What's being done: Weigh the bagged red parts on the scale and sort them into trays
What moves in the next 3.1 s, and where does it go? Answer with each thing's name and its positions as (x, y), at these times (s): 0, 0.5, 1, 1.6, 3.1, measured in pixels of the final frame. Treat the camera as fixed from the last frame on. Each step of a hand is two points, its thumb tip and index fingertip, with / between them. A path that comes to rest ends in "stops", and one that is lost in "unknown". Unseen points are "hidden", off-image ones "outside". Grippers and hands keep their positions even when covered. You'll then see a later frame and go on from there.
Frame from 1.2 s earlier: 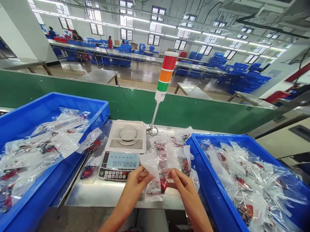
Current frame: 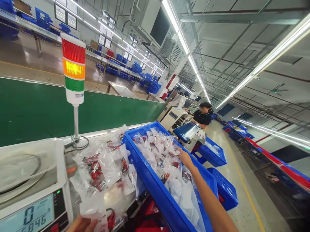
clear bag of red parts: hidden hidden outside outside (78, 148)
clear bag of red parts: hidden hidden (157, 146) outside outside
right hand: (174, 155)/(175, 150) (159, 154)/(161, 153) (155, 145)/(154, 140) (13, 220)/(14, 210) (81, 161)/(76, 160)

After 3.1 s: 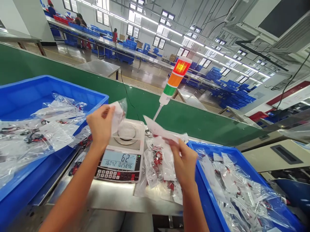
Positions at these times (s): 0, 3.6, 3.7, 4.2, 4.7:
clear plastic scale tray: (127, 135) (155, 117) (171, 121) (158, 134) (156, 137)
clear bag of red parts: (77, 164) (77, 164) (77, 164) (77, 164) (68, 165)
right hand: (168, 143)/(161, 140) (155, 128)/(155, 133) (168, 134)/(169, 138) (167, 146)/(167, 142) (164, 146)/(165, 143)

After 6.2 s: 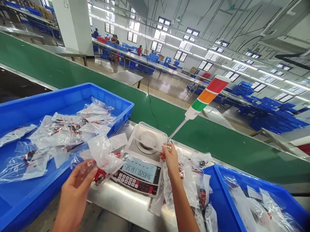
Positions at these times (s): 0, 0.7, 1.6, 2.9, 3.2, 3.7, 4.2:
clear bag of red parts: (115, 148) (148, 163) (154, 140) (154, 140) (153, 135) (138, 110) (182, 154)
clear bag of red parts: (97, 164) (109, 167) (119, 173) (183, 180) (197, 161) (159, 135) (159, 144)
left hand: (99, 166)/(92, 161) (111, 175)/(107, 177) (120, 181)/(115, 179) (163, 128)/(164, 128) (164, 120)/(159, 122) (138, 93)/(135, 95) (179, 130)/(175, 131)
right hand: (162, 144)/(164, 145) (152, 165)/(149, 165) (154, 175)/(150, 169) (192, 187)/(186, 193) (206, 165)/(198, 170) (174, 128)/(174, 125) (193, 160)/(185, 156)

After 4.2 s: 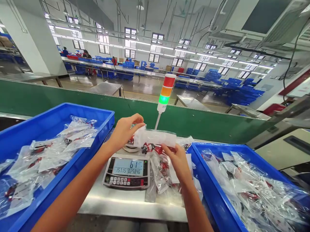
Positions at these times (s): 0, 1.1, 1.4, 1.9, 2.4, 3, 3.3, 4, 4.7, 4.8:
clear bag of red parts: (154, 143) (146, 129) (135, 138) (135, 138) (138, 137) (102, 136) (86, 175) (96, 168) (86, 169) (86, 169)
clear bag of red parts: (132, 140) (84, 118) (83, 129) hidden hidden hidden hidden hidden hidden hidden
clear bag of red parts: hidden hidden hidden hidden hidden hidden (177, 159) (141, 132) (137, 135) (137, 135)
left hand: (144, 124)/(143, 126) (79, 106)/(77, 109) (75, 120)/(77, 120) (125, 128)/(126, 127) (137, 126)/(142, 126) (96, 136)/(92, 137) (83, 188)/(78, 175) (94, 167)/(92, 160) (97, 168)/(99, 162) (96, 169)/(98, 163)
right hand: (161, 144)/(159, 144) (151, 129)/(149, 130) (150, 131)/(151, 129) (167, 144)/(167, 142) (171, 152)/(170, 151) (168, 165)/(169, 153) (177, 166)/(179, 153) (148, 126)/(145, 123) (159, 163)/(160, 153) (160, 165)/(160, 154)

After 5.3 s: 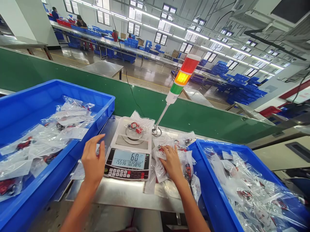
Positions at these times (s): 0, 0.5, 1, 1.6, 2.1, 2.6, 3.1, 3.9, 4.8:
clear bag of red parts: (139, 126) (139, 124) (97, 126) (92, 150) (95, 152) (100, 145) (138, 122) (136, 124) (129, 99)
clear bag of red parts: hidden (176, 146) (140, 129) (140, 129) (140, 129) (147, 120) (201, 146) (196, 173) (189, 172)
left hand: (102, 142)/(105, 137) (140, 112)/(140, 116) (81, 117)/(84, 118) (77, 143)/(78, 147) (79, 149)/(80, 149) (85, 140)/(87, 140) (136, 110)/(135, 106) (133, 116)/(133, 109) (121, 88)/(124, 94)
right hand: (162, 156)/(159, 148) (182, 142)/(179, 136) (156, 120)/(158, 115) (183, 146)/(183, 141) (169, 143)/(166, 140) (157, 107)/(154, 111) (219, 136)/(214, 136) (211, 165)/(207, 165) (204, 167)/(197, 165)

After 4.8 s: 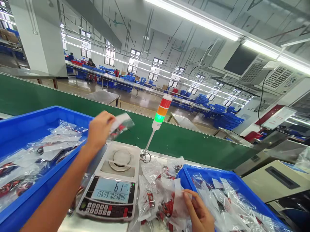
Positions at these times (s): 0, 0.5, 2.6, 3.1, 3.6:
clear bag of red parts: (119, 126) (61, 141) hidden hidden hidden
clear bag of red parts: (172, 201) (154, 205) hidden hidden hidden
left hand: (113, 118)/(115, 122) (67, 148)/(68, 141) (73, 203)/(79, 183) (70, 202)/(78, 188) (66, 203)/(74, 188)
right hand: (184, 194)/(181, 194) (162, 189)/(159, 187) unknown

